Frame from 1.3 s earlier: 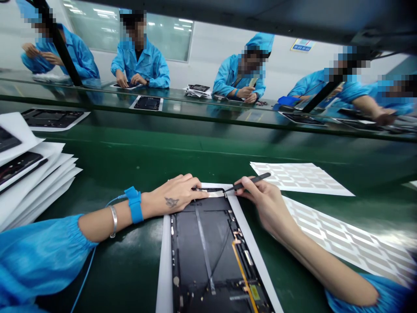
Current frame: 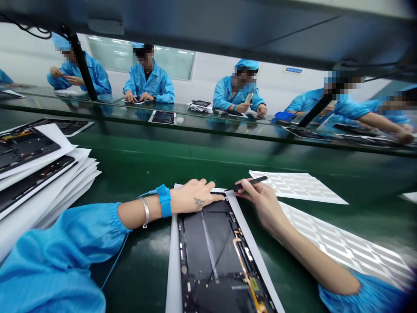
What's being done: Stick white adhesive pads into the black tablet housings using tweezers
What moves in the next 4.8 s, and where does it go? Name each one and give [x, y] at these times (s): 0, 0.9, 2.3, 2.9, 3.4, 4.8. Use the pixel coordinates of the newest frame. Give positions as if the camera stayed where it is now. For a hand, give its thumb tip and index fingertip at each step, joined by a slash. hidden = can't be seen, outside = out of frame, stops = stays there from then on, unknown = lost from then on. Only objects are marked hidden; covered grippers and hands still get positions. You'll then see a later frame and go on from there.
black tweezers: [248, 183] [212, 198] [220, 197] [232, 195] [283, 173] [243, 193]
black tablet housing on white foam sheet: [216, 254] [203, 244] [200, 238] [242, 254] [232, 214] [156, 129]
white adhesive pad: [220, 196] hidden hidden [217, 198] [210, 160] hidden
left hand: [208, 197]/[225, 196] [196, 201]/[202, 203] [195, 200]/[206, 200] [202, 192]/[208, 189] [192, 156]/[189, 160] [230, 215]/[238, 204]
right hand: [241, 179]/[237, 185] [214, 196]/[210, 201] [215, 196]/[208, 199] [226, 193]/[221, 199] [270, 167]/[260, 174] [235, 192]/[228, 192]

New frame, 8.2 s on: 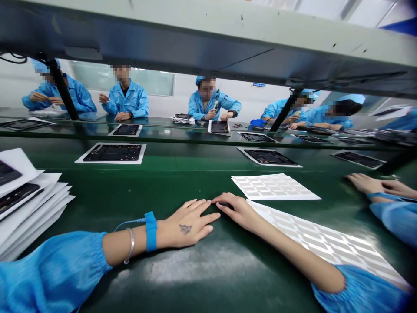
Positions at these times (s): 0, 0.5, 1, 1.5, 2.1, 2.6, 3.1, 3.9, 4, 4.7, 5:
black tweezers: [225, 204] [225, 205] [225, 205] [218, 201] hidden hidden hidden [336, 216] [336, 216] [280, 194] [278, 194]
black tablet housing on white foam sheet: [269, 157] [269, 157] [269, 157] [269, 157] [254, 154] [249, 154] [238, 178] [201, 265] [200, 268] [193, 257] [193, 257]
right hand: [217, 204]/[210, 206] [217, 204]/[210, 206] [218, 204]/[211, 205] [214, 201]/[207, 203] [239, 154]/[241, 151] [228, 157]/[230, 154] unknown

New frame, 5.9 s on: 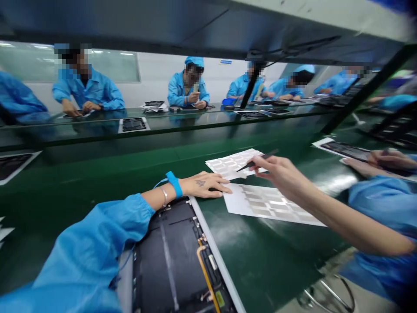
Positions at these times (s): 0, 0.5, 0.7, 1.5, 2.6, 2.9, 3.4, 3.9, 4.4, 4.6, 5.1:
black tweezers: [257, 160] [186, 186] [181, 186] [180, 186] [180, 187] [180, 186] [181, 193] [182, 199] [194, 215] [193, 218] [201, 197]
black tablet housing on white foam sheet: [176, 261] [186, 272] [187, 270] [188, 273] [188, 273] [187, 273] [185, 273] [185, 273] [186, 276] stops
white adhesive pad: [233, 174] [175, 207] stops
left hand: [224, 197]/[233, 191] [155, 211]/[158, 209] [156, 211]/[164, 210] [156, 212]/[165, 211] [156, 212]/[169, 209] [155, 212]/[169, 209] [154, 212]/[168, 209] [154, 213]/[168, 209] [155, 213]/[169, 210] [155, 214]/[169, 211] [157, 213]/[173, 210]
right hand: [251, 158]/[252, 169] [178, 183]/[185, 190] [169, 184]/[180, 191] [170, 184]/[182, 192] [169, 185]/[182, 192] [169, 185]/[181, 192] [172, 195]/[176, 200] [172, 201]/[173, 204] [186, 217]/[179, 217] [186, 218]/[177, 219] [191, 199]/[190, 202]

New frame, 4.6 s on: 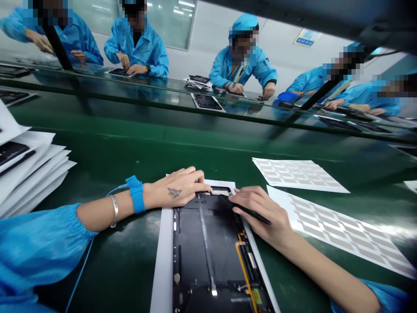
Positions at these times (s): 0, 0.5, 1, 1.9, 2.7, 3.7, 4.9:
black tweezers: [246, 210] [259, 191] [256, 181] [267, 176] [209, 192] [225, 191] [269, 169]
black tablet housing on white foam sheet: [212, 256] [218, 257] [232, 252] [247, 282] [225, 281] [214, 275] [269, 302]
left hand: [195, 190]/[209, 192] [197, 190]/[212, 193] [198, 190]/[213, 192] [201, 191]/[218, 191] [197, 190]/[194, 192] [199, 190]/[195, 193] [200, 183]/[197, 180]
right hand: [235, 207]/[226, 204] [246, 189]/[239, 192] [250, 177]/[243, 184] [257, 173]/[248, 177] [216, 190]/[212, 195] [219, 192]/[214, 195] [256, 166]/[244, 166]

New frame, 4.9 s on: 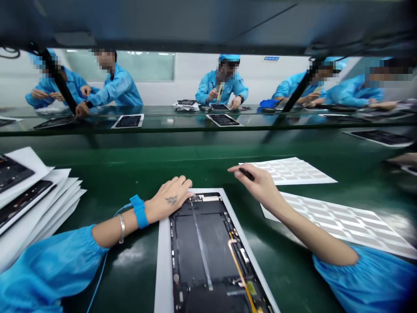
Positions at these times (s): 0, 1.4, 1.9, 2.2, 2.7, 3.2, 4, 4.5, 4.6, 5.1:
black tweezers: [246, 173] [228, 186] [227, 186] [227, 185] [228, 186] [228, 186] [259, 145] hidden hidden hidden
black tablet housing on white foam sheet: [210, 252] [136, 139] stops
black tablet housing on white foam sheet: [381, 137] [381, 137] [381, 137] [381, 137] [381, 137] [381, 137] [381, 137] [279, 133] [277, 133] [270, 132]
left hand: [193, 193]/[191, 192] [198, 187]/[203, 179] [198, 187]/[203, 179] [198, 187]/[204, 179] [198, 187]/[203, 179] [199, 187]/[204, 180] [198, 185]/[204, 178] [197, 186]/[206, 177] [197, 185]/[205, 177] [195, 184]/[203, 176]
right hand: [235, 172]/[227, 173] [222, 186]/[213, 184] [222, 187]/[213, 184] [222, 186]/[213, 184] [222, 187]/[213, 185] [222, 187]/[213, 185] [255, 150]/[254, 148] [265, 146]/[268, 140] [265, 145]/[267, 139] [251, 144]/[253, 138]

